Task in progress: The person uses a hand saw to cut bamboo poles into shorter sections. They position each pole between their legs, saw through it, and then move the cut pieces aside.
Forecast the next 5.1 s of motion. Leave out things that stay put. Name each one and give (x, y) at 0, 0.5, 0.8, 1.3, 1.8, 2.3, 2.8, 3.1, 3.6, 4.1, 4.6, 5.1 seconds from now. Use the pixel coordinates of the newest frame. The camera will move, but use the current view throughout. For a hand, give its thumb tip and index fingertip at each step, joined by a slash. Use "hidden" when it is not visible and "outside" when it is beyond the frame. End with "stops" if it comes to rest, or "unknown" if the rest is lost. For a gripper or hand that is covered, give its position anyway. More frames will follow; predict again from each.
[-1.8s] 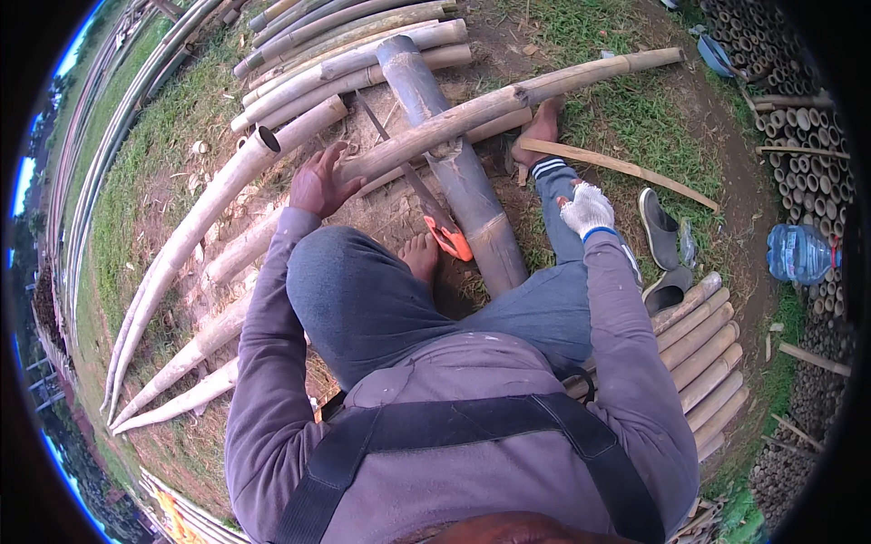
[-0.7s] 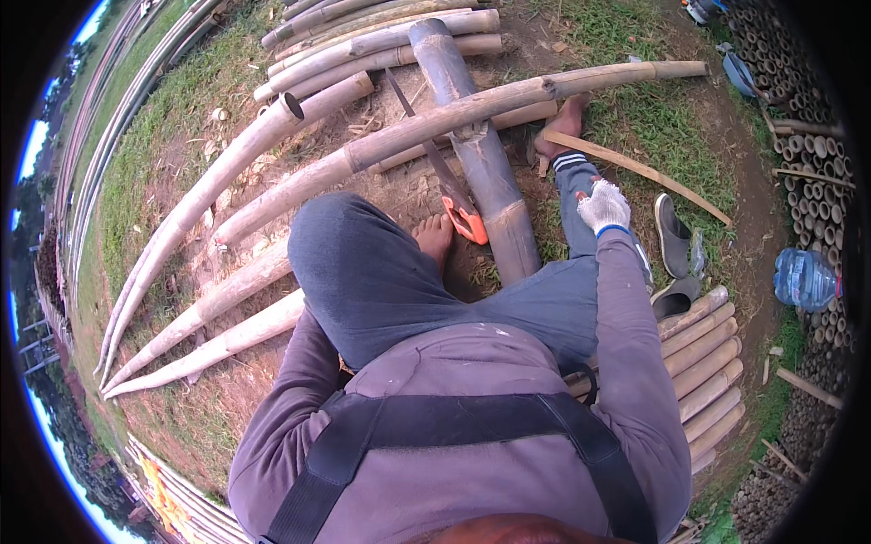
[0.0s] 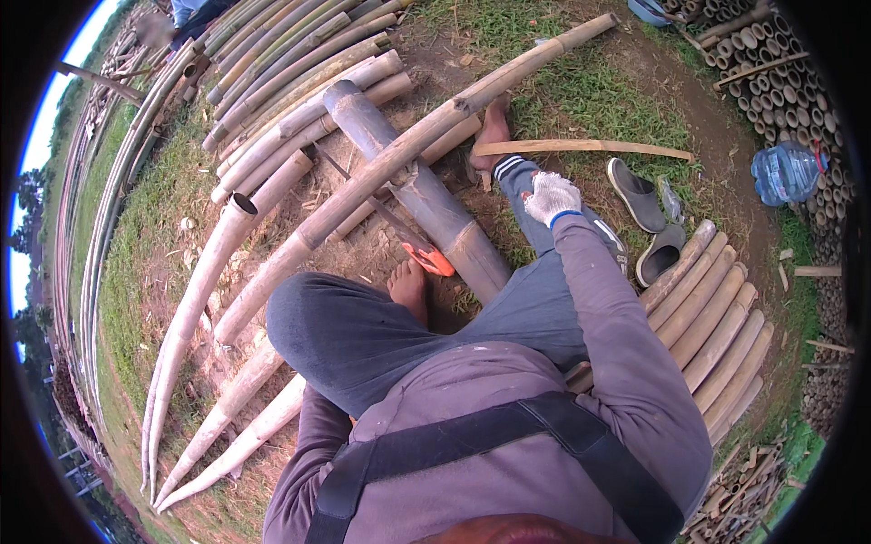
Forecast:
long bamboo pole: (378, 173) (378, 173) (378, 173) (434, 126) (436, 126) (419, 139) (405, 155) (396, 160) (332, 206) (304, 229) (310, 230) (351, 196)
thin flat bamboo strip: (588, 146) (588, 146) (592, 151) (584, 143) (565, 107) (546, 82) (533, 80) (530, 78) (600, 67) (323, 131) (270, 254) (314, 208)
left hand: (417, 274)/(414, 266) (416, 275)/(409, 262) (399, 284)/(384, 263) (342, 235)/(323, 196) (302, 265)/(298, 229) (302, 265)/(296, 228) (302, 267)/(299, 232) (304, 268)/(300, 234) (320, 248)/(298, 214) (294, 272)/(258, 263) (301, 241)/(270, 219) (303, 238)/(288, 227)
right hand: (526, 195)/(537, 175) (521, 174)/(537, 163) (532, 144)/(539, 149) (544, 142)/(549, 143) (550, 116)/(551, 116) (545, 83)/(536, 83) (532, 76)/(525, 74) (513, 79)/(511, 83) (575, 98)/(573, 97) (468, 135)/(469, 129) (392, 162)/(387, 147) (429, 128)/(436, 98)

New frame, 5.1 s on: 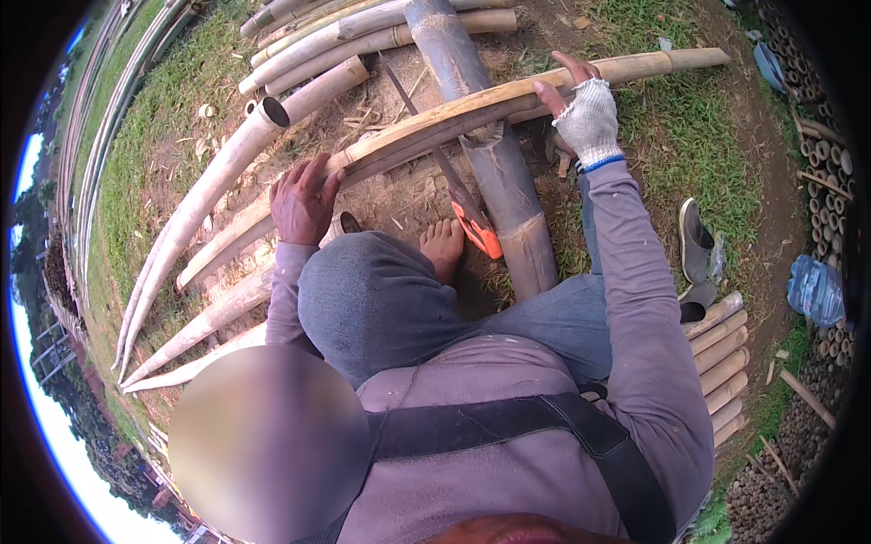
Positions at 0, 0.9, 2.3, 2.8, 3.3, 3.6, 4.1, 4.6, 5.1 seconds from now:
long bamboo pole: (415, 141) (432, 129) (431, 125) (433, 127) (433, 127) (429, 128) (377, 153) stops
thin flat bamboo strip: (365, 146) (364, 136) (364, 134) (366, 138) (365, 139) (361, 142) (262, 173) (229, 322) (252, 328)
hand saw with orange handle: (456, 186) (452, 195) (640, 174) (632, 176) (632, 172) (632, 167) (671, 147) (696, 169) (674, 174)
left hand: (340, 173)/(324, 154) (335, 166)/(316, 150) (333, 162)/(318, 146) (335, 166)/(318, 149) (335, 167)/(320, 150) (334, 168)/(316, 150) (266, 194)/(247, 182) (271, 352)/(265, 359) (282, 342)/(265, 348)
right hand: (533, 93)/(552, 62) (473, 270)/(471, 260) (664, 237)/(667, 227) (661, 235)/(662, 227) (662, 223)/(664, 218) (662, 219)/(663, 216) (681, 202)/(679, 201) (674, 194)/(684, 198) (644, 203)/(655, 200)

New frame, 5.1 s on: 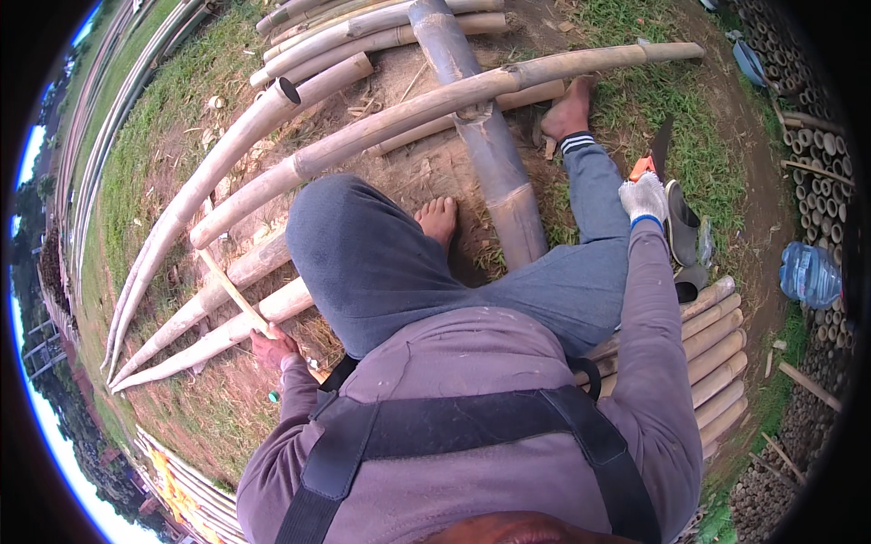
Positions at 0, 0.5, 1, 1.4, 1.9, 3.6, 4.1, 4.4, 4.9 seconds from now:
long bamboo pole: (386, 124) (415, 111) (366, 139) (373, 138) (361, 151) (347, 150) (331, 163) (344, 146) (350, 145)
thin flat bamboo strip: (245, 306) (229, 297) stops
hand saw with orange handle: (656, 155) (669, 144) (612, 159) (505, 155) (490, 168) (497, 163) (487, 166) (487, 129) (483, 121)
left hand: (273, 324)/(256, 330) (378, 149)/(365, 113) (300, 201)/(283, 171) (304, 200)/(290, 178) (294, 200)/(285, 182) (435, 95)/(410, 109) (430, 95)/(406, 107) (432, 93)/(406, 106) (447, 89)/(419, 100)
right hand: (629, 184)/(640, 182) (646, 183)/(658, 177) (598, 219)/(608, 216) (537, 232)/(542, 224) (522, 232)/(527, 224) (538, 220)/(540, 191) (542, 220)/(541, 193) (521, 181)/(520, 162) (523, 168)/(525, 152)

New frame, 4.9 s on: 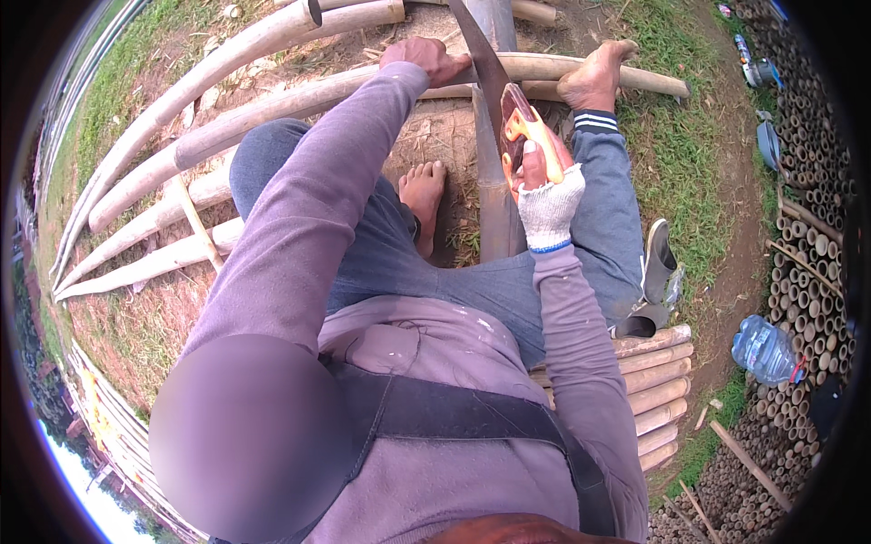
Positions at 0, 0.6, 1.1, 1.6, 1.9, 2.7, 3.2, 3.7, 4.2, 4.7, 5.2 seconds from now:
long bamboo pole: (351, 86) (366, 83) (368, 81) (368, 79) (366, 76) (370, 79) (394, 72) (386, 76) stops
hand saw with orange handle: (502, 95) (491, 83) (496, 109) (505, 142) (491, 100) (511, 160) (492, 69) (511, 126) (511, 158) (511, 168) (515, 169)
left hand: (469, 57)/(435, 60) (348, 110)/(346, 70) (340, 99)/(350, 73) (331, 100)/(342, 74) (332, 92)/(343, 66) (334, 103)/(341, 77) (368, 86)/(377, 58) (360, 82)/(375, 65) stops
right hand: (529, 153)/(534, 139) (520, 128)/(525, 136) (526, 171)/(532, 178) (526, 209)/(529, 215) (516, 167)/(521, 172) (530, 230)/(535, 235) (514, 110)/(522, 111) (546, 194)/(548, 198) (538, 225)/(539, 228) (534, 239)/(537, 240) (544, 237)/(545, 244)

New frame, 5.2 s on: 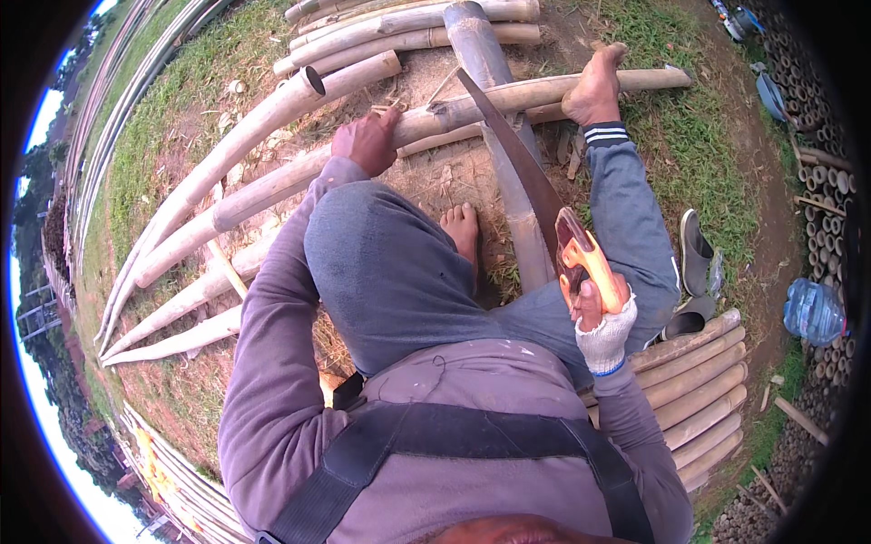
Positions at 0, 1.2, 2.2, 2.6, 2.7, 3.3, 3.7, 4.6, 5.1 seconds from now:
long bamboo pole: (410, 125) (413, 123) (396, 128) (342, 145) (344, 148) (392, 135) (394, 131) (419, 117) (418, 118)
hand saw with orange handle: (546, 204) (527, 165) (500, 104) (493, 105) (493, 109) (534, 179) (512, 135) (501, 96) (506, 103)
left hand: (386, 141)/(392, 121) (389, 139)/(396, 122) (394, 134)/(397, 119) (401, 130)/(406, 114) (394, 130)/(399, 115) (384, 141)/(390, 125) (389, 132)/(398, 117) stops
right hand: (582, 267)/(585, 272) (558, 227)/(564, 229) (533, 151)/(538, 156) (545, 152)/(548, 158) (539, 150)/(542, 157) (582, 243)/(587, 247) (563, 193)/(566, 200) (532, 152)/(544, 157) (534, 159)/(546, 165)

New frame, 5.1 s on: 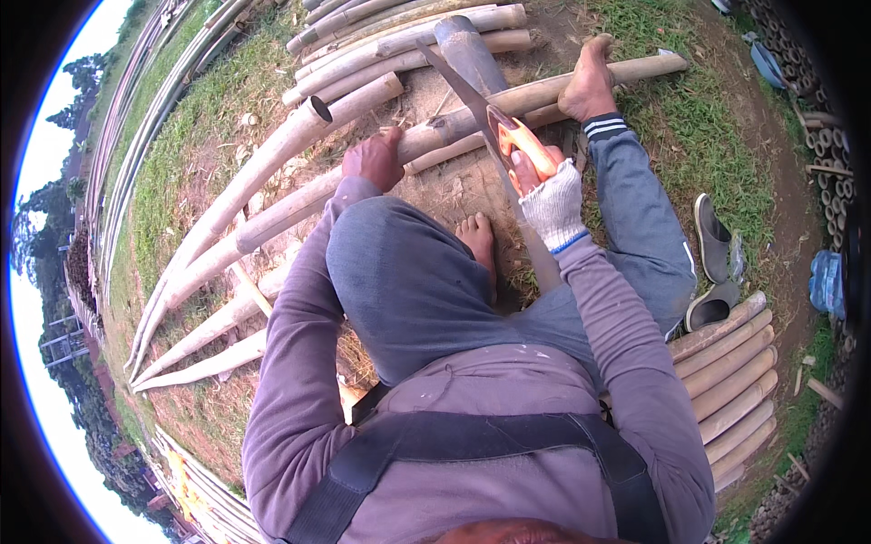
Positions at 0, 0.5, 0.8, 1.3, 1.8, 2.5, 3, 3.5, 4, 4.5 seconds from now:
hand saw with orange handle: (486, 116) (493, 130) (531, 199) (513, 172) (505, 158) (544, 214) (542, 213) (539, 206) (524, 188) (503, 156)
right hand: (520, 164)/(535, 167) (525, 175)/(537, 176) (567, 258)/(577, 258) (549, 228)/(558, 226) (541, 213)/(550, 213) (570, 267)/(575, 265) (577, 276)/(580, 273) (580, 269)/(584, 271) (567, 249)/(574, 248) (544, 211)/(555, 211)

